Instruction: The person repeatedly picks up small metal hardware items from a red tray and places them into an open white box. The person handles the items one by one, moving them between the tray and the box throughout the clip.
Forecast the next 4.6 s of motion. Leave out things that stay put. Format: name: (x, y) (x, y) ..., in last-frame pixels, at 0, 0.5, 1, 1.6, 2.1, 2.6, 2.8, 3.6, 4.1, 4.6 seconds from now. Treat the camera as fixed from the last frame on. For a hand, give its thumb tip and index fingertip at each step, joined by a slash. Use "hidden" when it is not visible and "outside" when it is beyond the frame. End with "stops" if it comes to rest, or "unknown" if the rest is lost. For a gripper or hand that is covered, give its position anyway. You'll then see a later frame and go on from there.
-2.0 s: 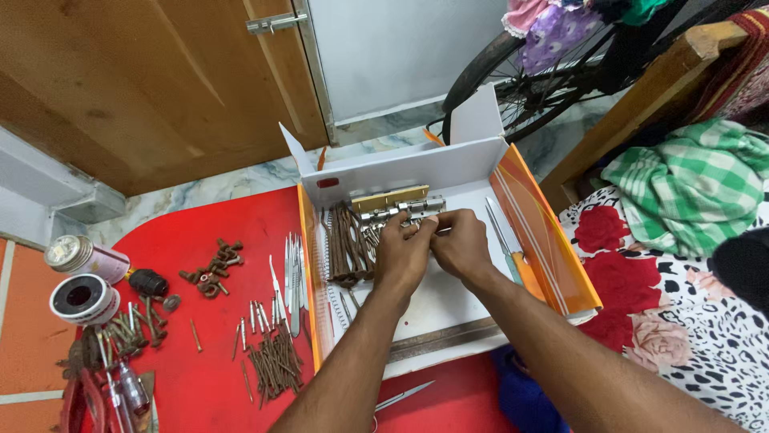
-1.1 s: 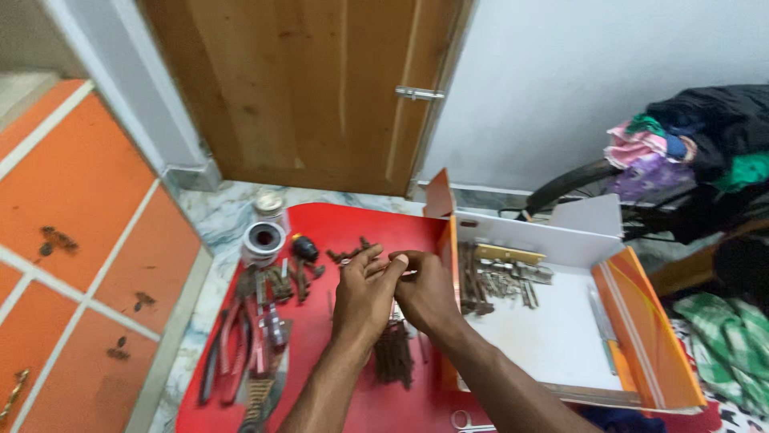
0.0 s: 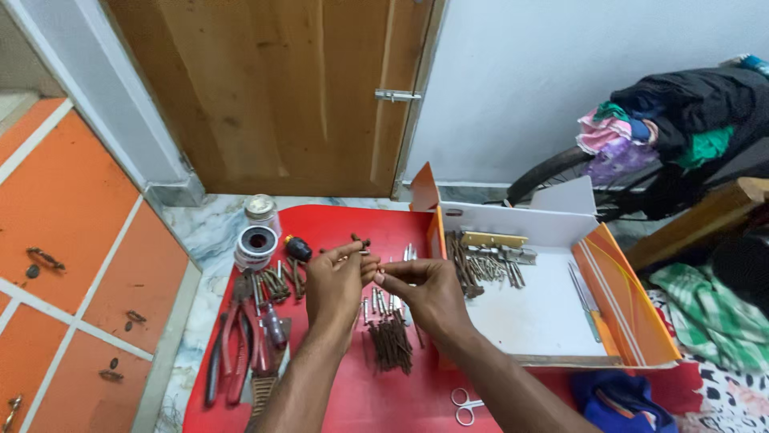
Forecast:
small thin screw: (377, 269) (505, 262) hidden hidden hidden hidden hidden hidden hidden hidden
small thin screw: (357, 322) (357, 322) (357, 322) hidden hidden (357, 309) (364, 295) (534, 281) hidden hidden
left hand: (357, 251)/(362, 245) (504, 261)/(507, 272) (533, 278)/(533, 290) (456, 249)/(450, 239) (347, 312)/(353, 320) (355, 315)/(351, 308) (361, 299)/(360, 301) (532, 277)/(511, 269) (532, 279)/(508, 272) (469, 266)/(463, 256)
right hand: (380, 279)/(379, 270) (501, 267)/(493, 262) (524, 283)/(523, 280) (463, 253)/(453, 243) (370, 318)/(369, 308) (361, 319)/(371, 304) (366, 300)/(369, 294) (522, 283)/(519, 283) (523, 288)/(519, 280) (468, 274)/(456, 266)

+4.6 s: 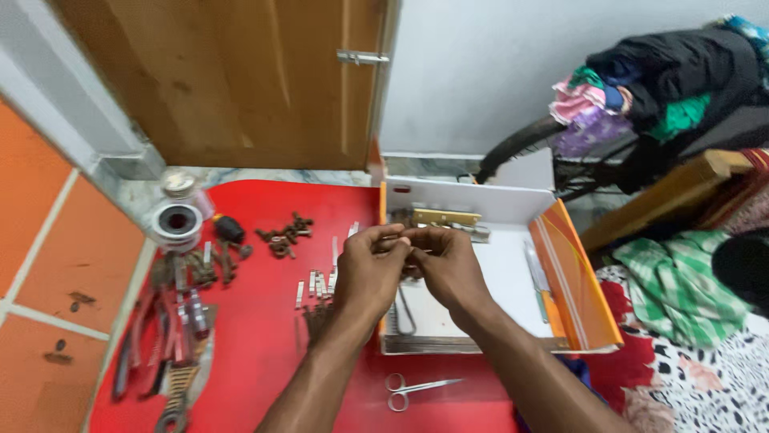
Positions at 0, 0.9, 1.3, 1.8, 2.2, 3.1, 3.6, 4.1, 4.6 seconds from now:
long rusty screw: hidden hidden hidden (237, 268) (268, 260) (484, 268) (478, 260) stops
long rusty screw: hidden hidden hidden (239, 269) (239, 269) (239, 269) (239, 269) (239, 269) (287, 254)
left hand: (404, 241)/(402, 230) (283, 294)/(278, 285) (224, 269)/(217, 261) (259, 278)/(264, 285) (256, 269)/(279, 278) (496, 283)/(494, 295) (493, 272)/(470, 271) (415, 235)/(411, 232) (244, 262)/(258, 281)
right hand: (407, 250)/(395, 241) (292, 307)/(296, 301) (254, 294)/(263, 287) (257, 291)/(253, 281) (266, 291)/(271, 282) (492, 290)/(486, 285) (484, 277)/(489, 268) (415, 237)/(413, 230) (254, 275)/(263, 265)

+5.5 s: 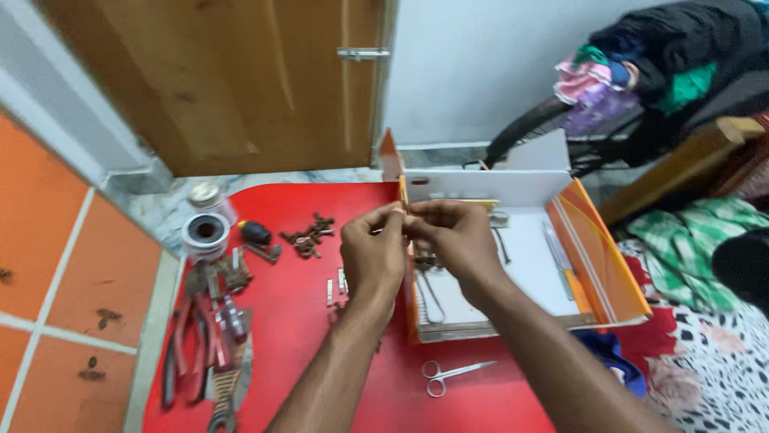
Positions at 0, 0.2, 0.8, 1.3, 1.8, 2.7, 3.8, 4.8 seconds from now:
long rusty screw: (406, 216) (481, 241) (503, 239) hidden hidden hidden hidden hidden
rusty screw with wide washer head: (267, 250) (267, 250) (267, 250) (267, 250) (286, 241) (331, 220) (501, 252) hidden
left hand: (396, 214)/(401, 212) (483, 241)/(488, 248) (516, 249)/(508, 255) (473, 225)/(467, 218) (298, 242)/(297, 233) (319, 223)/(332, 221) (492, 257)/(488, 253) (288, 254)/(283, 244)
right hand: (410, 221)/(407, 214) (484, 251)/(476, 250) (508, 253)/(508, 248) (510, 238)/(497, 225) (316, 250)/(306, 243) (343, 230)/(336, 218) (508, 259)/(503, 250) (303, 267)/(301, 252)

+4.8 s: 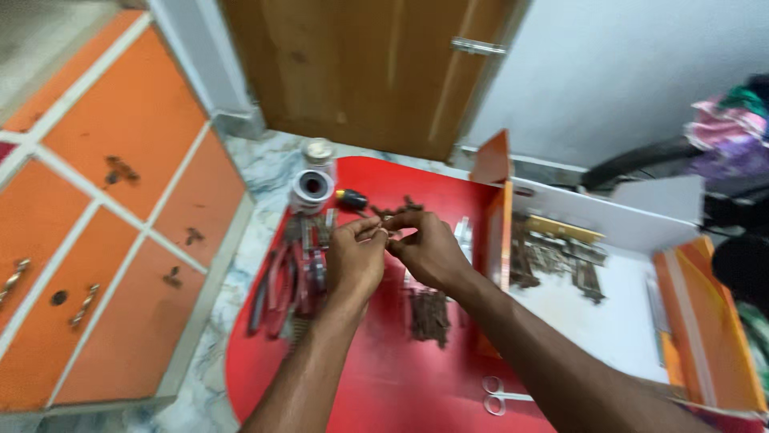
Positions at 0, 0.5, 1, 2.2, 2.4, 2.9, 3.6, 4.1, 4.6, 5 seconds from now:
long rusty screw: (364, 215) (383, 222) (403, 230) (604, 290) hidden hidden hidden hidden hidden hidden
long rusty screw: hidden hidden hidden hidden hidden hidden (343, 230) (346, 229) (360, 232) (508, 213)
left hand: (383, 229)/(378, 218) (343, 249)/(340, 244) (395, 234)/(394, 225) (617, 288)/(606, 290) (614, 284)/(604, 279) (431, 221)/(429, 216) (347, 234)/(334, 228) (345, 238)/(332, 231) (351, 231)/(358, 232) (489, 212)/(491, 203)
right hand: (392, 245)/(391, 231) (363, 241)/(371, 241) (410, 214)/(395, 214) (600, 296)/(598, 286) (610, 291)/(607, 280) (446, 234)/(439, 227) (350, 254)/(347, 246) (354, 244)/(357, 243) (363, 239)/(367, 230) (503, 227)/(498, 224)

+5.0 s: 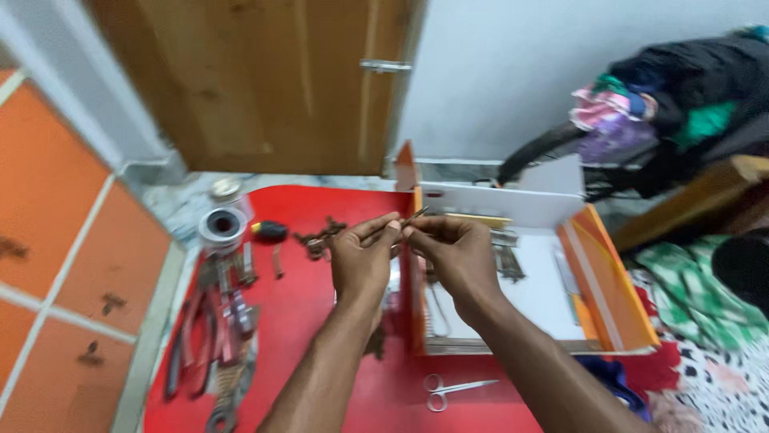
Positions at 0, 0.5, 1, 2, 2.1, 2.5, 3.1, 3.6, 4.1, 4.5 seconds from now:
long rusty screw: (415, 218) (526, 269) (525, 263) hidden hidden hidden hidden hidden hidden hidden
bent rusty screw: (276, 261) (276, 261) (276, 261) (276, 261) (279, 262) (286, 264) (403, 231) (537, 260) (529, 264) hidden
left hand: (396, 220)/(399, 211) (533, 278)/(519, 275) (532, 267)/(518, 261) (358, 241)/(359, 231) (320, 243)/(320, 236) (252, 275)/(249, 267) (408, 246)/(405, 241) (547, 273)/(533, 262) (536, 272)/(524, 261) (477, 241)/(470, 231)
right hand: (411, 233)/(410, 229) (531, 283)/(531, 278) (522, 275)/(520, 268) (402, 224)/(398, 214) (345, 238)/(342, 228) (288, 283)/(297, 276) (415, 247)/(410, 243) (540, 272)/(539, 264) (529, 273)/(530, 265) (482, 234)/(479, 226)

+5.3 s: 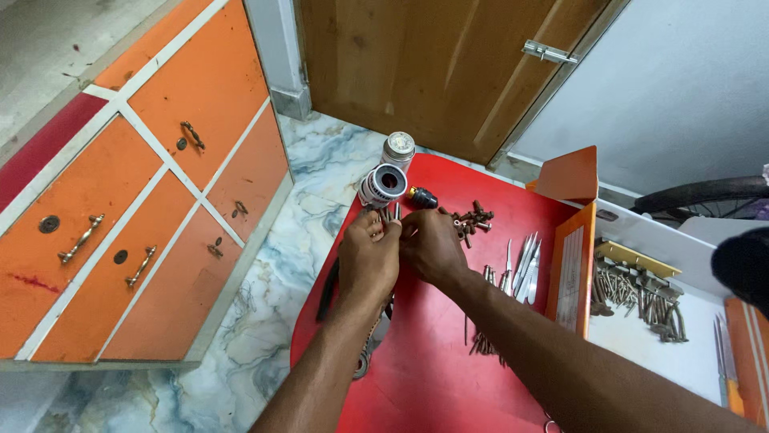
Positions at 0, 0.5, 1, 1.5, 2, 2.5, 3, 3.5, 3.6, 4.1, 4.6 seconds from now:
dark metal screw: (415, 218) (417, 216) (615, 262) (705, 332) (699, 322) hidden hidden hidden hidden hidden hidden
long silver screw: (404, 214) (404, 214) (404, 214) (404, 214) (404, 214) (404, 214) (404, 214) (462, 235) (475, 240) (547, 266) (716, 326)
left hand: (395, 221)/(379, 213) (428, 232)/(404, 219) (601, 274)/(598, 266) (715, 341)/(695, 336) (704, 332)/(679, 316) (612, 256)/(599, 242) (419, 226)/(405, 214) (419, 232)/(403, 221) (425, 238)/(410, 226) (540, 250)/(535, 240) (707, 339)/(689, 336)
right hand: (400, 239)/(403, 234) (427, 239)/(433, 241) (609, 283)/(594, 275) (695, 338)/(683, 333) (690, 335)/(681, 332) (611, 258)/(603, 250) (412, 238)/(402, 221) (406, 250)/(417, 249) (416, 246)/(431, 251) (530, 254)/(536, 250) (699, 335)/(697, 331)

